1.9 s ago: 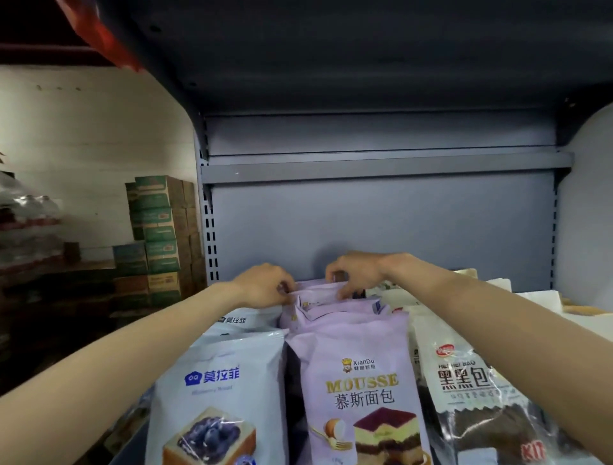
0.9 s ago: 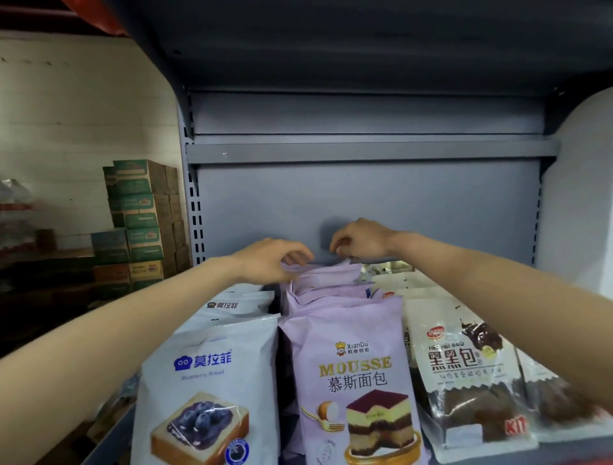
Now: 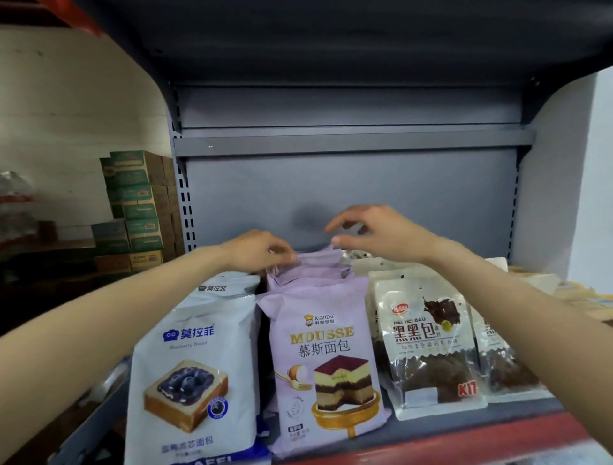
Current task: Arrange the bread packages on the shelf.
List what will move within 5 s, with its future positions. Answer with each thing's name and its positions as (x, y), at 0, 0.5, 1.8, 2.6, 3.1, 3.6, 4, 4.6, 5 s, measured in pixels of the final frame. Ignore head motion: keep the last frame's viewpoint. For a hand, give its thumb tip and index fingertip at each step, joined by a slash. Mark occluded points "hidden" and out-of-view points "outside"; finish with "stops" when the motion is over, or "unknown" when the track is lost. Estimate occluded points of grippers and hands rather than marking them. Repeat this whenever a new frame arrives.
purple mousse bread package: (322, 362) (317, 361) (319, 341) (321, 350) stops
white Molafei blueberry bread package: (193, 382) (193, 382) (193, 382) (193, 382) (206, 378) (197, 386) (204, 384) (202, 370) (201, 370)
left hand: (297, 257)/(294, 261) (302, 280)/(310, 282) (290, 374)/(333, 268) (123, 450)/(78, 345) (152, 395)/(149, 323) (165, 359)/(133, 306) (114, 323)/(133, 293) (201, 278)/(208, 275) (197, 284)/(201, 294)
right hand: (332, 239)/(327, 231) (306, 426)/(293, 332) (317, 444)/(319, 339) outside/(218, 341) (183, 399)/(245, 300) (177, 399)/(223, 306) (183, 448)/(215, 331) (179, 437)/(193, 327) (183, 438)/(193, 332)

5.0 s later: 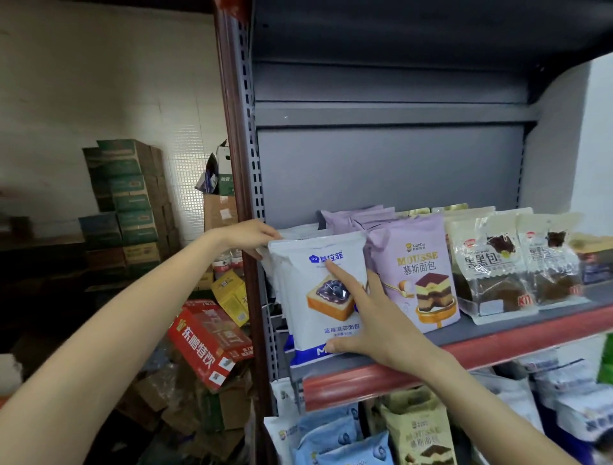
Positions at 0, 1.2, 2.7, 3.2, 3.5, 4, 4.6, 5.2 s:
white Molafei blueberry bread package: (324, 297) (330, 297) (330, 297) (330, 297) (330, 297) (318, 288) (319, 286) (320, 282)
left hand: (283, 240)/(286, 249) (255, 237)/(256, 232) (271, 225)/(275, 219) (272, 246)/(275, 238) (284, 227)/(285, 218) (300, 263)/(304, 230) (286, 277)/(260, 262) (326, 279)/(283, 252)
right hand: (323, 346)/(328, 260) (305, 221)/(295, 217) (317, 229)/(309, 228) (327, 223)/(321, 224) (337, 268)/(299, 231) (347, 335)/(293, 289) (322, 330)/(313, 273) (318, 327)/(318, 257)

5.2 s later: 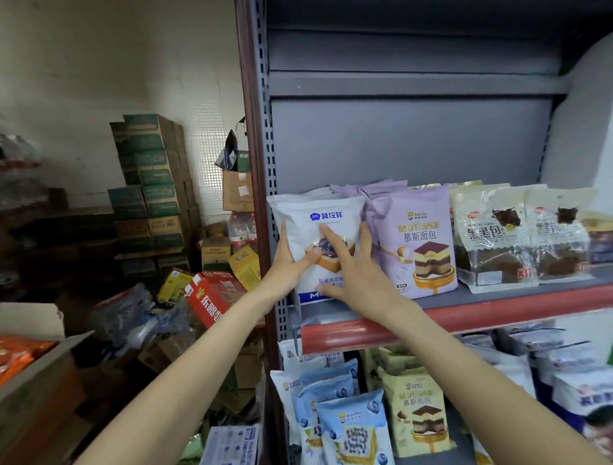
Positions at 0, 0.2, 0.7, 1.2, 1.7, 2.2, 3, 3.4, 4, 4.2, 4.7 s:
white Molafei blueberry bread package: (324, 247) (322, 248) (320, 248) (325, 265) (325, 265) hidden hidden hidden hidden hidden hidden
light blue toast package: (355, 431) (355, 431) (355, 431) (355, 431) (355, 431) (355, 431) (332, 440) (335, 441) (333, 442) stops
left hand: (328, 242)/(290, 218) (325, 245)/(287, 221) (303, 239)/(270, 223) (260, 328)/(275, 321) outside outside/(279, 448) (331, 464)/(297, 415) (336, 429)/(286, 384) (317, 417)/(291, 390) (322, 425)/(275, 395) (333, 441)/(296, 392)
right hand: (319, 286)/(322, 222) (319, 286)/(322, 219) (323, 277)/(333, 224) (382, 343)/(378, 321) outside outside/(386, 430) (337, 464)/(342, 410) (338, 419)/(353, 375) (338, 440)/(356, 372) (339, 454)/(360, 380) outside/(348, 387)

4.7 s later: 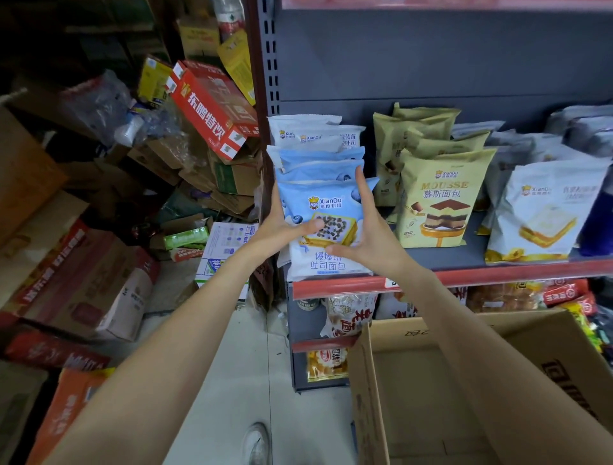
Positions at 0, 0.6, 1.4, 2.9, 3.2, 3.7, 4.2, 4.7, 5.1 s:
white XianDu blueberry toast package: (322, 138) (322, 138) (308, 139) (297, 144) (310, 143) (310, 144) (308, 131) stops
left hand: (328, 218)/(287, 171) (266, 169)/(265, 152) (295, 150)/(290, 162) (267, 141)/(264, 133) (288, 154)/(280, 140) (278, 143)/(278, 132) (311, 186)/(287, 148) (344, 217)/(275, 162) (342, 245)/(285, 192)
right hand: (322, 244)/(358, 163) (365, 167)/(362, 152) (322, 133)/(317, 133) (297, 125)/(293, 117) (320, 115)/(319, 118) (317, 121)/(316, 119) (317, 144)/(313, 136) (352, 120)/(340, 115) (341, 231)/(373, 189)

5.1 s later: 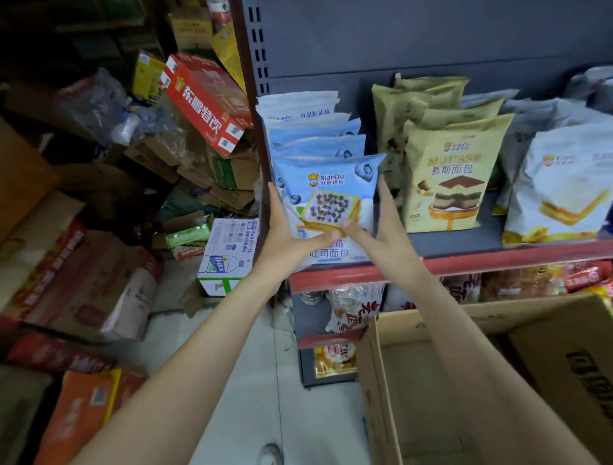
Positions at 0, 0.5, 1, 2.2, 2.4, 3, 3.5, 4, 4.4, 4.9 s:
light blue toast package: (329, 211) (315, 204) (317, 204) (309, 202) (315, 204) stops
yellow-green mousse bread packages: (448, 173) (448, 173) (448, 173) (448, 173) (448, 173) (448, 173) (431, 171) (434, 162) (443, 158) (422, 164)
left hand: (341, 231)/(276, 176) (324, 237)/(274, 173) (328, 237)/(265, 170) (329, 216)/(288, 150) (324, 200)/(296, 146) (448, 190)/(394, 149) (439, 196)/(402, 152) (435, 197)/(376, 145) (457, 194)/(466, 103) (438, 213)/(463, 128)
right hand: (338, 216)/(373, 168) (322, 232)/(354, 164) (321, 224)/(363, 158) (313, 250)/(322, 169) (347, 237)/(364, 171) (484, 216)/(524, 149) (432, 198)/(466, 140) (450, 182)/(493, 121) (513, 88)/(490, 78) (445, 74)/(427, 75)

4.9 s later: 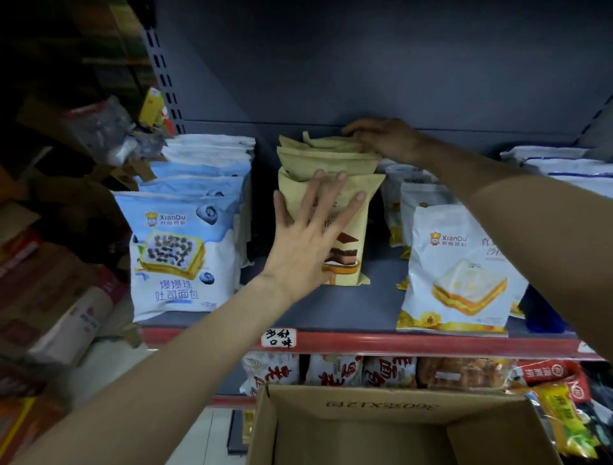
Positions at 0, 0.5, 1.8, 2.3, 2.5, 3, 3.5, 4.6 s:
yellow-green mousse bread packages: (326, 222) (314, 217) (305, 216) (312, 215) (314, 215) (318, 217) (316, 218) (345, 227)
left hand: (336, 278)/(353, 192) (319, 277)/(336, 195) (320, 234)/(266, 184) (325, 218)/(286, 182) (324, 195)/(276, 171) (325, 201)/(285, 175) (310, 262)/(285, 197) (493, 309)/(405, 235)
right hand: (354, 135)/(342, 134) (320, 142)/(311, 136) (311, 214)/(345, 175) (321, 199)/(332, 177) (322, 197)/(335, 177) (328, 204)/(345, 180) (321, 249)/(341, 185) (508, 300)/(554, 246)

